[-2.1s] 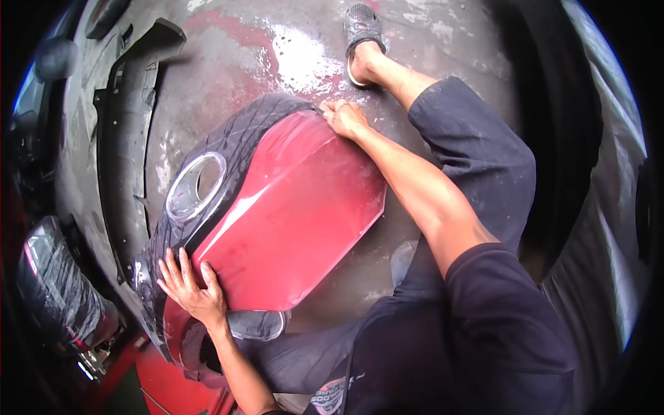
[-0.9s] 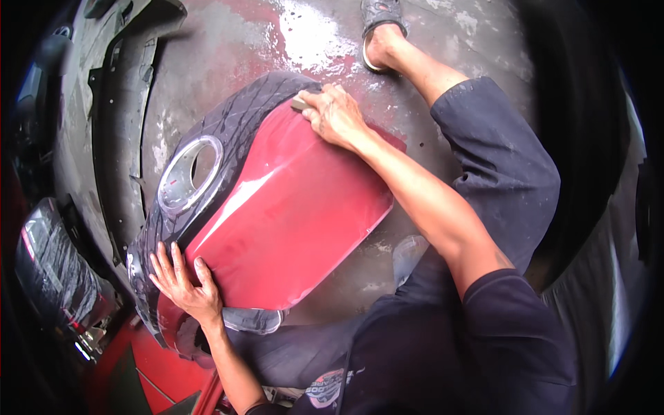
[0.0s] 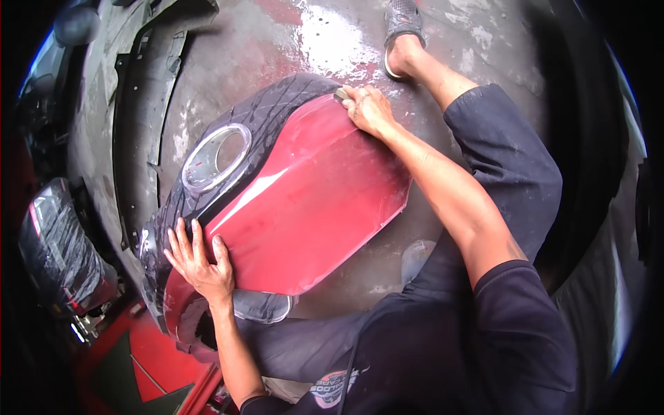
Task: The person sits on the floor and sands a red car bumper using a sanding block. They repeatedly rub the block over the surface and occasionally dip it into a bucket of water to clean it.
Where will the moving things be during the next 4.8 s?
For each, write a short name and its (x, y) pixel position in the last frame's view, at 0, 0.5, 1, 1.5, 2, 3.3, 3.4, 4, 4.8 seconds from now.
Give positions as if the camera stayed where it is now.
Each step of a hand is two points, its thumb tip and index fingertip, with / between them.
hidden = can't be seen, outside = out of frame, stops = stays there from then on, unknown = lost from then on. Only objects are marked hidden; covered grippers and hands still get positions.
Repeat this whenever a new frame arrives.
grey-beige sanding block: (341, 95) (311, 122) (284, 136) (323, 103) (277, 146) (327, 117) (304, 135) (332, 91) (352, 93)
right hand: (341, 101)/(336, 92) (314, 141)/(303, 129) (293, 148)/(282, 137) (332, 109)/(322, 96) (291, 152)/(273, 139) (329, 136)/(316, 119) (314, 154)/(298, 138) (326, 100)/(322, 92) (345, 102)/(341, 95)

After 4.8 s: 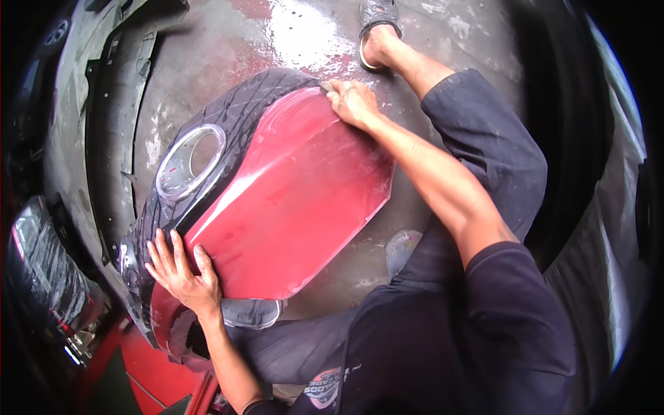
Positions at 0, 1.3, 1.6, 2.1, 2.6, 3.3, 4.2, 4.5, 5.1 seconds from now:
grey-beige sanding block: (328, 87) (275, 127) (307, 89) (300, 95) (337, 94) (331, 99) (337, 96) (297, 96) (260, 113)
right hand: (321, 97)/(317, 89) (293, 130)/(281, 117) (309, 102)/(298, 93) (308, 96)/(304, 86) (333, 93)/(332, 86) (333, 112)/(326, 107) (338, 97)/(328, 89) (301, 105)/(290, 94) (274, 115)/(271, 102)

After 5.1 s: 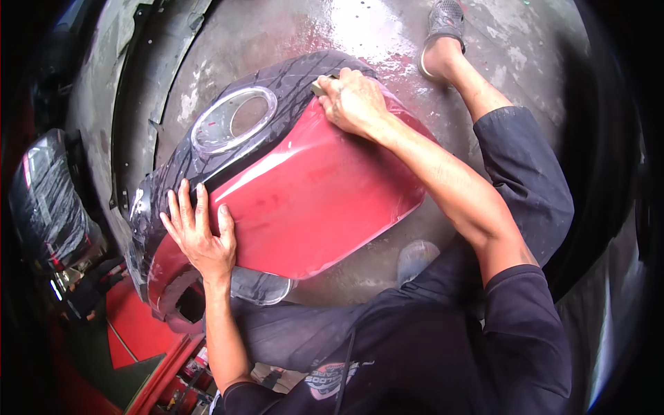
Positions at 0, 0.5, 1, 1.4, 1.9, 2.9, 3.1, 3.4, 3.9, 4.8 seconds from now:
grey-beige sanding block: (320, 87) (359, 72) (322, 86) (306, 107) (330, 103) (374, 94) (319, 124) (331, 115) (317, 114) (373, 74)
right hand: (334, 93)/(333, 80) (354, 83)/(353, 71) (331, 95)/(333, 81) (323, 113)/(318, 95) (344, 118)/(338, 101) (365, 115)/(355, 98) (341, 133)/(329, 116) (349, 129)/(337, 109) (335, 124)/(316, 103) (369, 86)/(362, 70)

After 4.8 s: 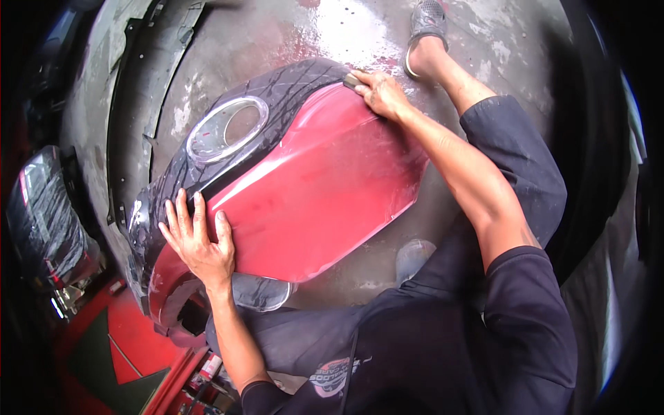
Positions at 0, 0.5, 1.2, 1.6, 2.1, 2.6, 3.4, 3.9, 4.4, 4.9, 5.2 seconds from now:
grey-beige sanding block: (353, 80) (323, 112) (371, 94) (372, 97) (357, 107) (290, 153) (318, 131) (268, 173) (240, 189) (291, 154) (266, 168)
right hand: (349, 92)/(342, 77) (325, 134)/(311, 115) (366, 106)/(358, 89) (367, 111)/(354, 91) (356, 126)/(340, 107) (310, 163)/(288, 147) (328, 150)/(307, 133) (290, 174)/(270, 162) (264, 193)/(239, 184) (311, 160)/(296, 149) (289, 168)/(272, 159)

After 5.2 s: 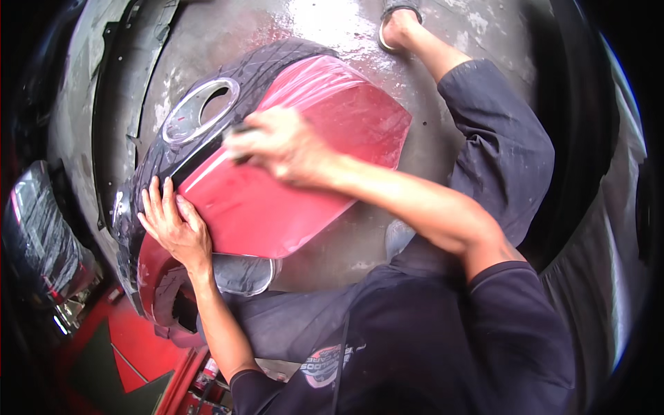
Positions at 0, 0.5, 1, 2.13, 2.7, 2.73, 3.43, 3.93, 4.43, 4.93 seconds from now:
grey-beige sanding block: (241, 143) (252, 139) (319, 79) (390, 7) (376, 70) (373, 74) (321, 124) (336, 120) (321, 139) (322, 132)
yellow-backed sandpaper sheet: hidden hidden hidden (382, 14) (374, 71) (371, 75) (325, 166) (314, 146) (322, 117) (322, 106)
left hand: (177, 199)/(167, 180) (178, 199)/(167, 181) (179, 203)/(169, 184) (348, 93)/(320, 68) (325, 122)/(313, 96) (318, 120)/(304, 94) (319, 157)/(306, 130) (290, 155)/(299, 129) (284, 151)/(292, 119) (284, 145)/(298, 114)
right hand: (264, 142)/(246, 133) (272, 144)/(252, 129) (322, 99)/(310, 80) (402, 17)/outside (374, 37)/(349, 43) (369, 46)/(345, 54) (330, 129)/(317, 100) (342, 145)/(334, 93) (332, 162)/(318, 119) (333, 157)/(320, 115)

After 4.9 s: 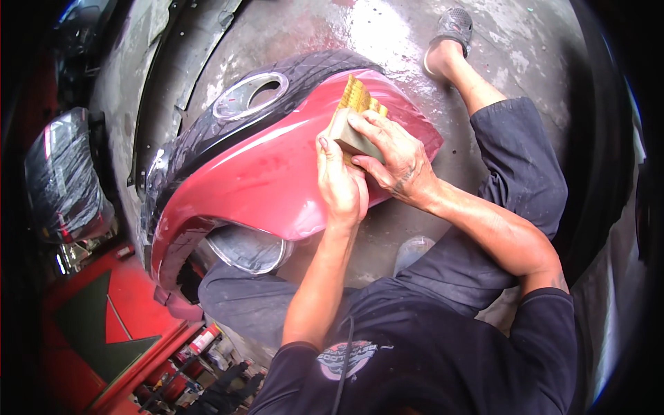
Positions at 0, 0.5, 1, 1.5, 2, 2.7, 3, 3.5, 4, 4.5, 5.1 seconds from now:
grey-beige sanding block: (354, 135) (357, 130) (346, 133) (345, 117) (349, 115) (366, 121) (350, 119) (351, 100) (306, 110) (330, 80) (337, 76)
yellow-backed sandpaper sheet: (358, 112) (349, 128) (338, 115) (340, 105) (346, 119) (375, 117) (348, 125) (349, 105) hidden hidden hidden
left hand: (319, 139)/(336, 115) (332, 141)/(347, 116) (349, 146)/(329, 123) (343, 137)/(338, 105) (363, 143)/(333, 115) (382, 152)/(350, 114) (377, 150)/(336, 118) (274, 145)/(265, 127) (190, 178)/(179, 161) stops
right hand: (360, 160)/(354, 119) (359, 164)/(364, 108) (362, 163)/(351, 115) (363, 150)/(354, 99) (361, 138)/(344, 102) (375, 119)/(366, 101) (351, 140)/(342, 112) (348, 109)/(345, 83) (314, 121)/(303, 101) (330, 91)/(331, 74) (332, 92)/(333, 74)

